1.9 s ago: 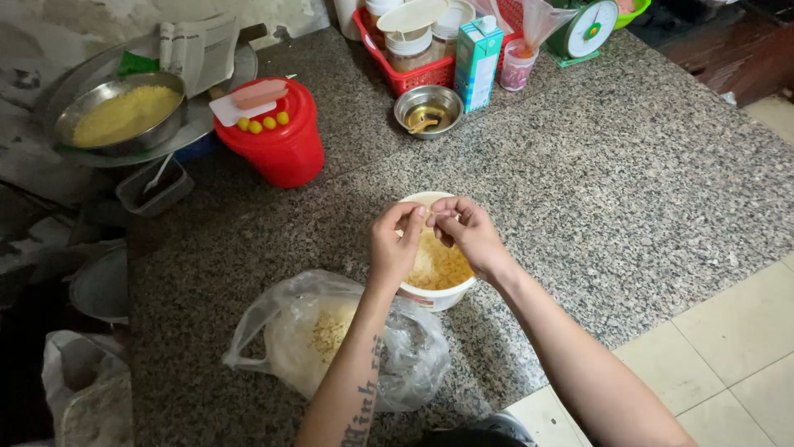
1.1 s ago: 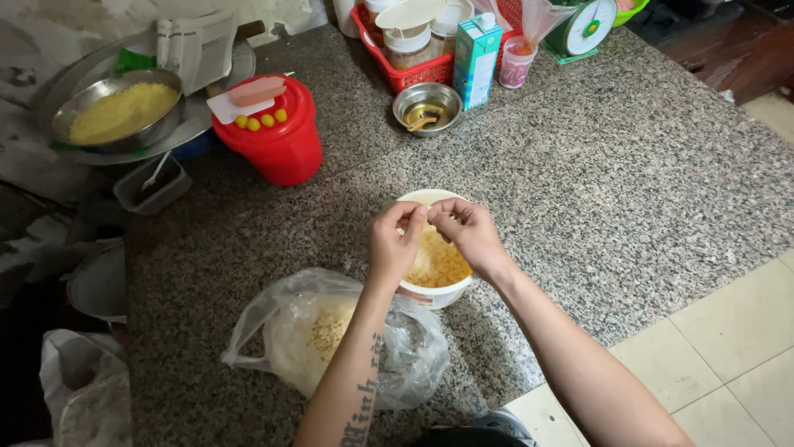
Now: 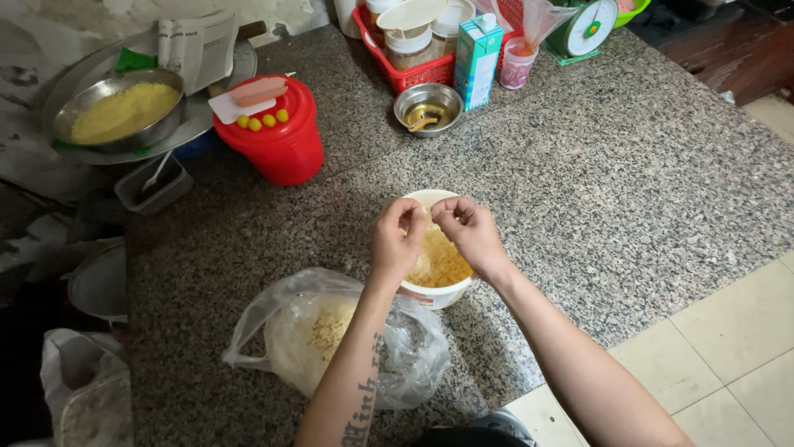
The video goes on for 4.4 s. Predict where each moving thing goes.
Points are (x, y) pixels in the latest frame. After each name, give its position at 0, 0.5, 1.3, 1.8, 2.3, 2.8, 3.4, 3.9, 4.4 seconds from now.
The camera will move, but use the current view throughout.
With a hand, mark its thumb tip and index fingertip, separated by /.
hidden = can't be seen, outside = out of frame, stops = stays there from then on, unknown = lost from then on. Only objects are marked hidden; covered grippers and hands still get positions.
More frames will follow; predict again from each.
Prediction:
pale shredded food strips: (429, 211) (440, 212) (441, 212) (442, 201) (441, 213) (434, 205) (437, 208) (447, 203) (438, 208)
left hand: (421, 211)/(421, 211) (414, 212)/(415, 212) (417, 211)/(418, 212) (436, 217)/(435, 208) (437, 217)/(437, 212) (421, 208)/(421, 204) (434, 209)/(433, 208) (416, 204)/(420, 206) (431, 208)/(430, 212)
right hand: (437, 215)/(434, 213) (443, 206)/(437, 214) (447, 204)/(441, 211) (449, 203)/(441, 193) (440, 204)/(426, 195) (446, 202)/(436, 204) (441, 214)/(435, 213) (452, 202)/(447, 206) (442, 210)/(438, 213)

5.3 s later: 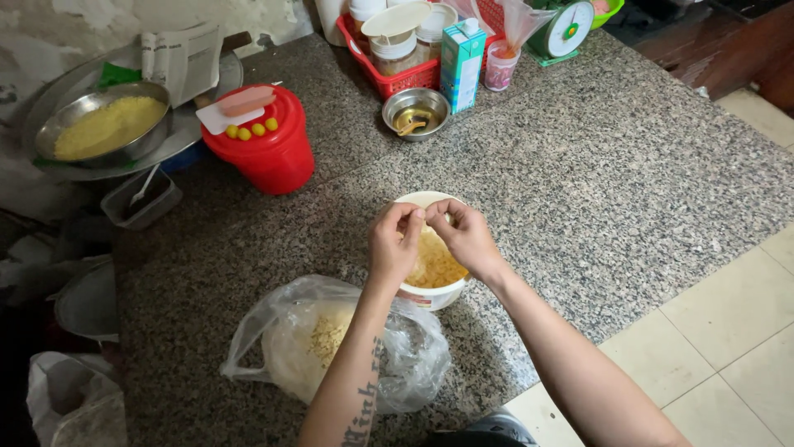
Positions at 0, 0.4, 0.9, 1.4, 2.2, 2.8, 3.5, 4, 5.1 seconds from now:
pale shredded food strips: (424, 212) (428, 212) (424, 215) (430, 214) (430, 214) (444, 216) (431, 213) (426, 207) (436, 209)
left hand: (419, 213)/(421, 215) (410, 209)/(414, 210) (414, 210)/(414, 211) (413, 209)/(414, 209) (422, 215)/(418, 216) (411, 214)/(413, 217) (416, 215)/(415, 213) (404, 213)/(405, 211) (413, 214)/(414, 212)
right hand: (428, 215)/(425, 216) (437, 209)/(430, 216) (433, 216)/(426, 220) (433, 212)/(428, 218) (434, 209)/(429, 217) (431, 220)/(433, 211) (438, 215)/(426, 197) (438, 205)/(433, 207) (439, 204)/(433, 210)

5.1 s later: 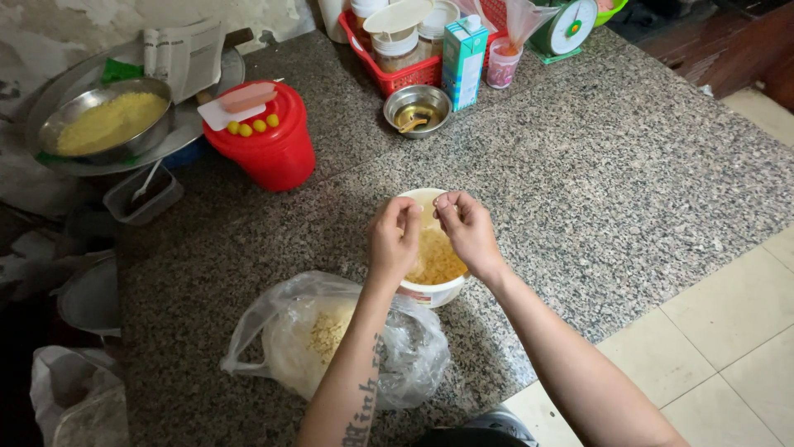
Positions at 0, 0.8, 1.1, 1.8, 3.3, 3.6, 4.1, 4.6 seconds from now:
left hand: (416, 210)/(417, 208) (413, 209)/(415, 207) (416, 213)/(417, 209) (414, 207)/(417, 205) (416, 211)/(416, 210) (427, 213)/(416, 207) (432, 218)/(427, 208) (417, 208)/(418, 206)
right hand: (441, 200)/(436, 206) (440, 203)/(433, 210) (438, 207)/(435, 200) (446, 208)/(431, 194) (434, 210)/(431, 212) (436, 202)/(426, 218) (439, 208)/(430, 186) (437, 211)/(428, 211)

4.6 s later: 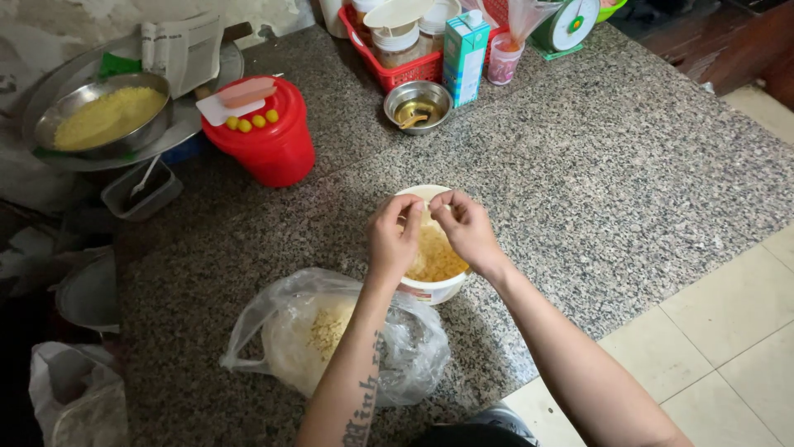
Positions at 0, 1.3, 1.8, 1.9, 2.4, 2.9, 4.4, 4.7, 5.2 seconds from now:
right hand: (438, 208)/(429, 207) (429, 211)/(426, 212) (430, 211)/(428, 210) (432, 209)/(427, 208) (442, 219)/(438, 189) (444, 213)/(431, 186) (432, 202)/(429, 206) (436, 198)/(433, 205) (431, 209)/(427, 210)

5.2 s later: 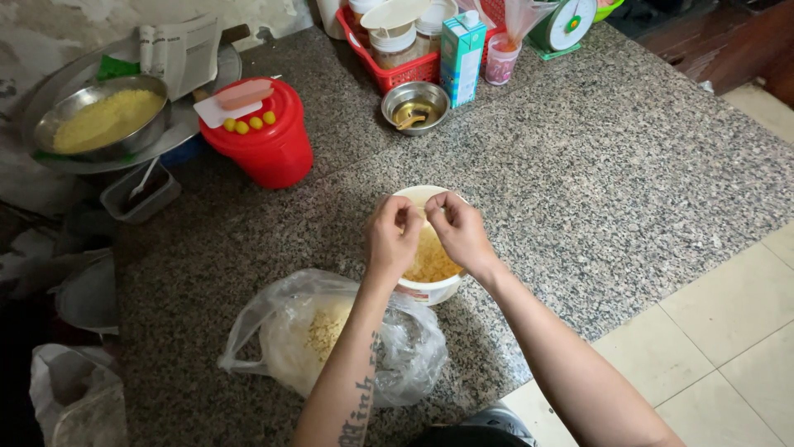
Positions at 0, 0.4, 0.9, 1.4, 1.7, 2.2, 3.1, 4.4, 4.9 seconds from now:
pale shredded food strips: (423, 209) (441, 207) (433, 204) (430, 205) (427, 209) (432, 208) (429, 204) (430, 203) (435, 201)
right hand: (429, 209)/(426, 210) (428, 215)/(435, 191) (440, 207)/(428, 185) (437, 210)/(420, 191) (429, 213)/(418, 206) (437, 206)/(424, 209) (430, 201)/(426, 212) (434, 200)/(429, 209) (439, 195)/(432, 206)

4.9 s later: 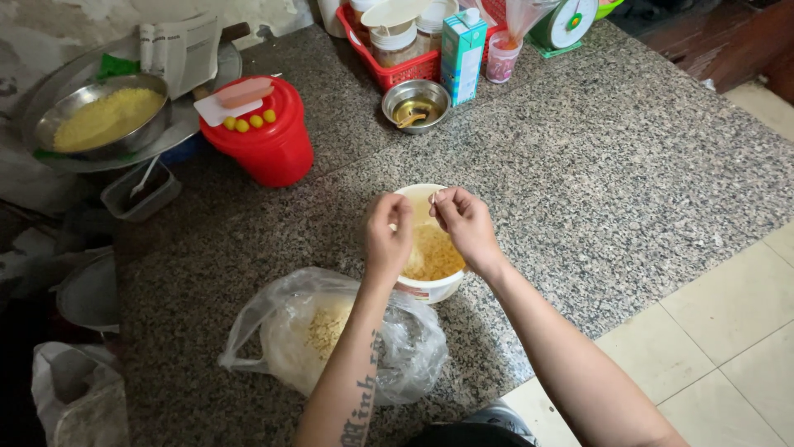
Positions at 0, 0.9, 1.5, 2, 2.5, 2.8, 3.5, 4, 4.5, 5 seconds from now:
left hand: (407, 201)/(408, 203) (401, 205)/(401, 201) (411, 204)/(411, 203) (402, 200)/(405, 204) (408, 205)/(407, 204) (419, 205)/(417, 204) (421, 208)/(420, 208) (408, 204)/(409, 204) (418, 208)/(419, 211) (412, 206)/(412, 206)
right hand: (439, 193)/(431, 204) (438, 203)/(432, 204) (435, 204)/(430, 206) (444, 191)/(440, 200) (435, 204)/(429, 205) (434, 203)/(427, 210) (432, 205)/(425, 212) (434, 204)/(428, 206) (426, 208)/(425, 210) (432, 205)/(429, 209)

